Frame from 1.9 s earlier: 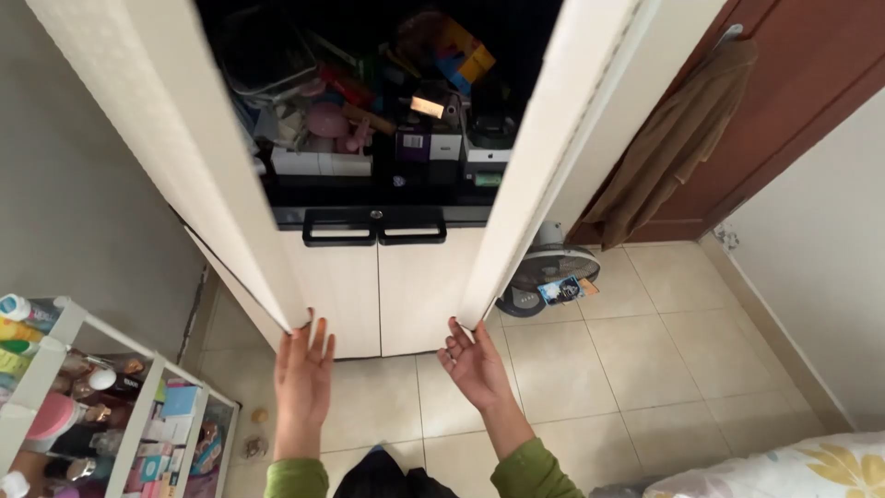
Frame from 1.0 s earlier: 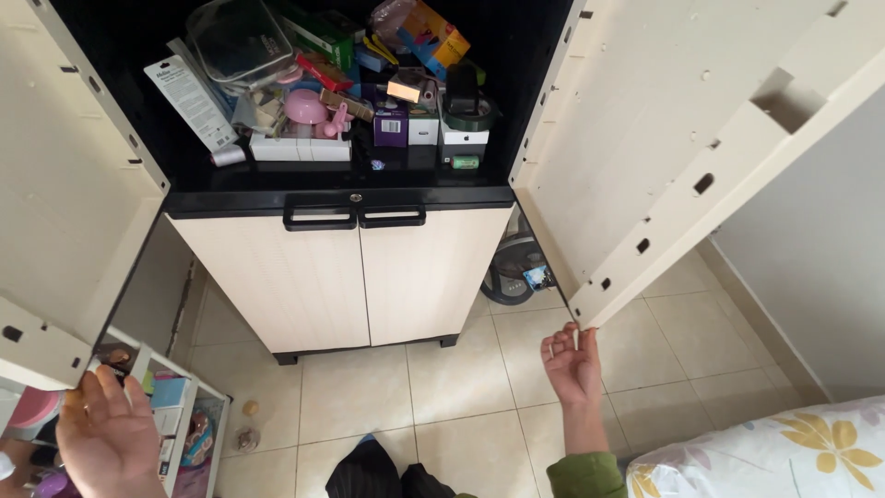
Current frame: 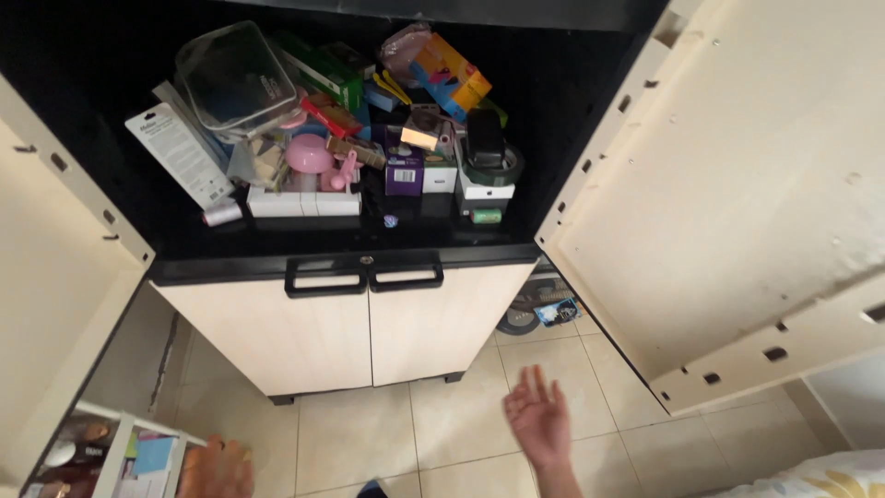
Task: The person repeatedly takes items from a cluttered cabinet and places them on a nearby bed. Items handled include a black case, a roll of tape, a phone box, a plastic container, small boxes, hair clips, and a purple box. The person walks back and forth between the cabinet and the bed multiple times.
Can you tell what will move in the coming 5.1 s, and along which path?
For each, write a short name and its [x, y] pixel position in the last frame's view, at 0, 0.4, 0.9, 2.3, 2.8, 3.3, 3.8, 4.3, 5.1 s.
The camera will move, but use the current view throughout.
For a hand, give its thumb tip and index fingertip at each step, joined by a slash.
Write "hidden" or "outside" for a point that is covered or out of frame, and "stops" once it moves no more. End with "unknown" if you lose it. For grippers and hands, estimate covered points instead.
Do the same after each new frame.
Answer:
black case: [485, 137] [485, 137] [485, 137] [487, 138] [498, 162] [534, 270] [650, 449] outside outside
left hand: [188, 472]/[193, 445] [260, 379]/[280, 364] [311, 332]/[334, 314] [476, 137]/[469, 121] [479, 177]/[478, 152] [503, 282]/[517, 253] [607, 450]/[633, 415] outside outside
right hand: [553, 380]/[536, 367] [472, 344]/[453, 332] [497, 291]/[479, 278] [483, 157]/[509, 131] [487, 189]/[519, 163] [508, 295]/[552, 282] [612, 473]/[673, 483] outside outside

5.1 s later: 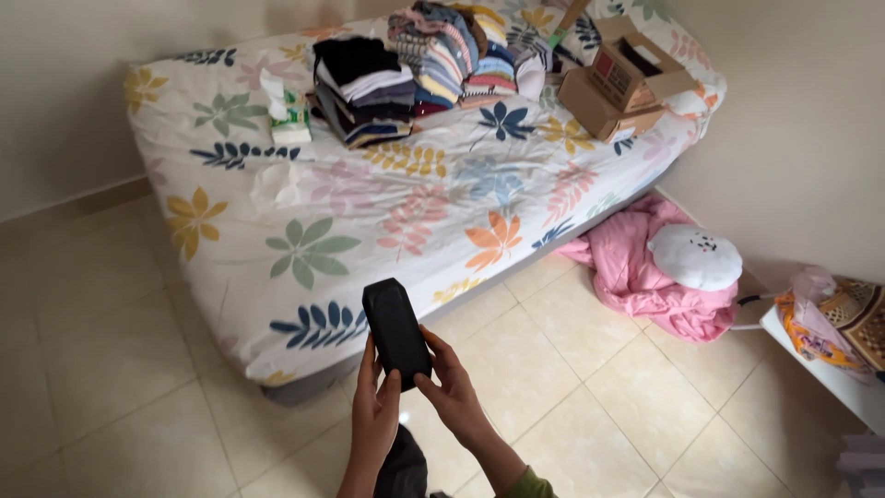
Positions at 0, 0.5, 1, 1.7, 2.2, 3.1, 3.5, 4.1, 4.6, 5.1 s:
black case: [397, 333] [367, 243] [354, 206] [354, 189] stops
left hand: [396, 371]/[370, 335] [363, 274]/[349, 250] [353, 228]/[341, 212] [355, 207]/[343, 199] [360, 212]/[343, 202] [266, 215]/[240, 220] [236, 336]/[207, 347] outside outside outside
right hand: [416, 374]/[421, 329] [385, 270]/[388, 241] [372, 219]/[370, 199] [369, 188]/[365, 182] [372, 196]/[368, 189] [288, 194]/[273, 188] [242, 288]/[217, 289] outside outside outside

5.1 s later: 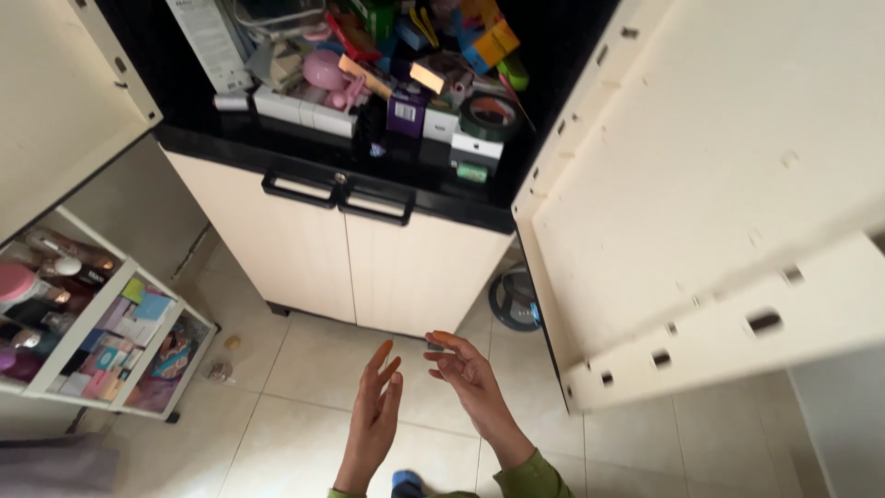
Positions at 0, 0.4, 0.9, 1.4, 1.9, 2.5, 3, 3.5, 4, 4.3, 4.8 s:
roll of black tape: [489, 115] [489, 115] [489, 115] [489, 115] [485, 111] [482, 124] [488, 211] [512, 393] outside outside outside
left hand: [398, 378]/[390, 345] [407, 300]/[402, 272] [419, 198]/[420, 179] [446, 124]/[448, 109] [457, 110]/[456, 93] [450, 134]/[455, 108] [444, 218]/[458, 198] [464, 380]/[487, 350] outside outside outside
right hand: [439, 359]/[431, 336] [445, 292]/[438, 277] [459, 210]/[465, 196] [485, 165]/[517, 148] [473, 142]/[516, 131] [472, 160]/[513, 144] [477, 246]/[521, 233] [486, 447]/[543, 445] outside outside outside

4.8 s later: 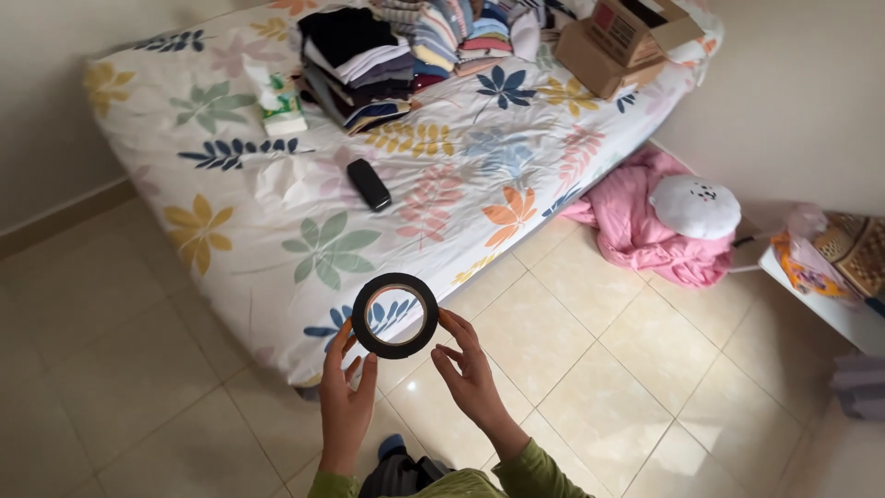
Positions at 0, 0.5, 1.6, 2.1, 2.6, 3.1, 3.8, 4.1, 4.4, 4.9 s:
roll of black tape: [394, 315] [414, 257] [421, 160] [403, 162] [397, 166] stops
left hand: [371, 355]/[350, 322] [391, 288]/[376, 259] [414, 178]/[395, 173] [399, 177]/[386, 168] [401, 177]/[382, 176] [403, 158]/[386, 158] [413, 192]/[390, 193] [415, 253]/[387, 256] [423, 341]/[388, 353] outside
right hand: [436, 351]/[438, 313] [446, 293]/[451, 263] [447, 174]/[446, 155] [421, 167]/[422, 157] [414, 166]/[418, 164] [415, 153]/[416, 149] [436, 157]/[416, 150] [427, 197]/[403, 197] [422, 271]/[395, 281] [412, 488]/outside

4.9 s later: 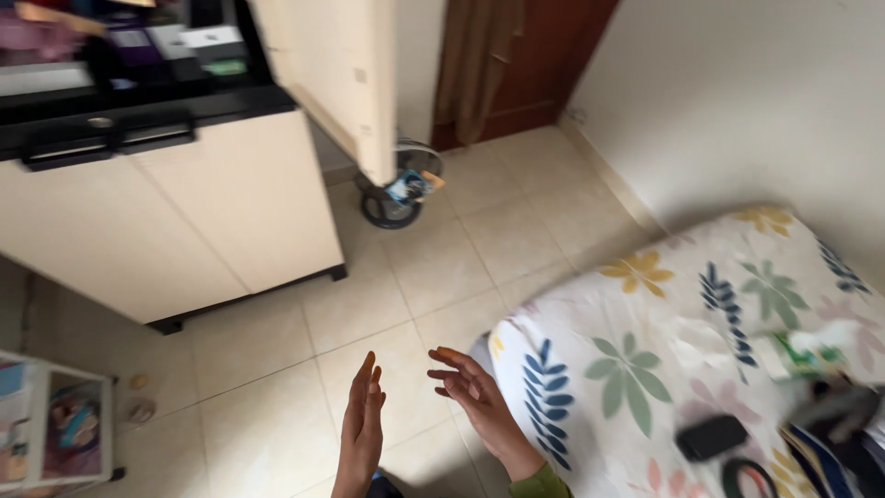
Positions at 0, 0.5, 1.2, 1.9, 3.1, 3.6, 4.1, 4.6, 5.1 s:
white iPhone box: [210, 22] [210, 22] [210, 22] [210, 22] [207, 8] [215, 39] [241, 96] [298, 191] [376, 291]
left hand: [375, 388]/[371, 356] [243, 366]/[248, 337] [180, 231]/[181, 219] [143, 97]/[157, 95] [167, 15]/[180, 16] [185, 57]/[190, 53] [208, 121]/[218, 106] [259, 208]/[282, 187] [334, 292]/[362, 277]
right hand: [447, 381]/[437, 353] [320, 334]/[312, 312] [251, 195]/[241, 187] [223, 99]/[224, 88] [216, 20]/[227, 16] [223, 43]/[230, 41] [245, 97]/[257, 94] [299, 214]/[318, 199] [359, 334]/[394, 315]

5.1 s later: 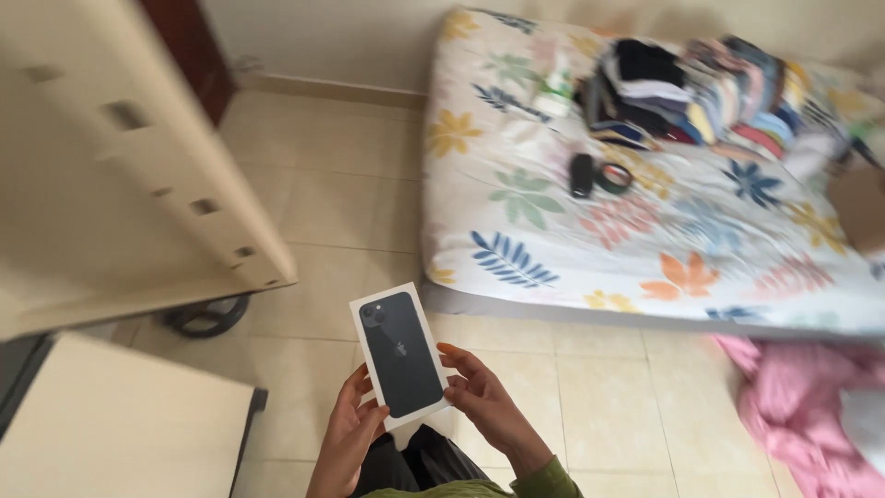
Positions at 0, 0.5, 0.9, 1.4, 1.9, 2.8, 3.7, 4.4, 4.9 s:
white iPhone box: [401, 354] [517, 304] [554, 244] [556, 209] [564, 180] [554, 176] stops
left hand: [387, 398]/[374, 363] [492, 330]/[490, 302] [529, 263]/[517, 240] [531, 229]/[523, 208] [549, 198]/[538, 185] [541, 188]/[532, 180] [546, 176]/[532, 177] [539, 151]/[521, 157] [518, 216]/[494, 217]
right hand: [446, 390]/[437, 348] [547, 341]/[544, 317] [576, 278]/[580, 258] [573, 235]/[581, 214] [585, 201]/[587, 184] [569, 186]/[570, 184] [571, 175]/[573, 177] [583, 132]/[570, 129] [557, 170]/[536, 164]

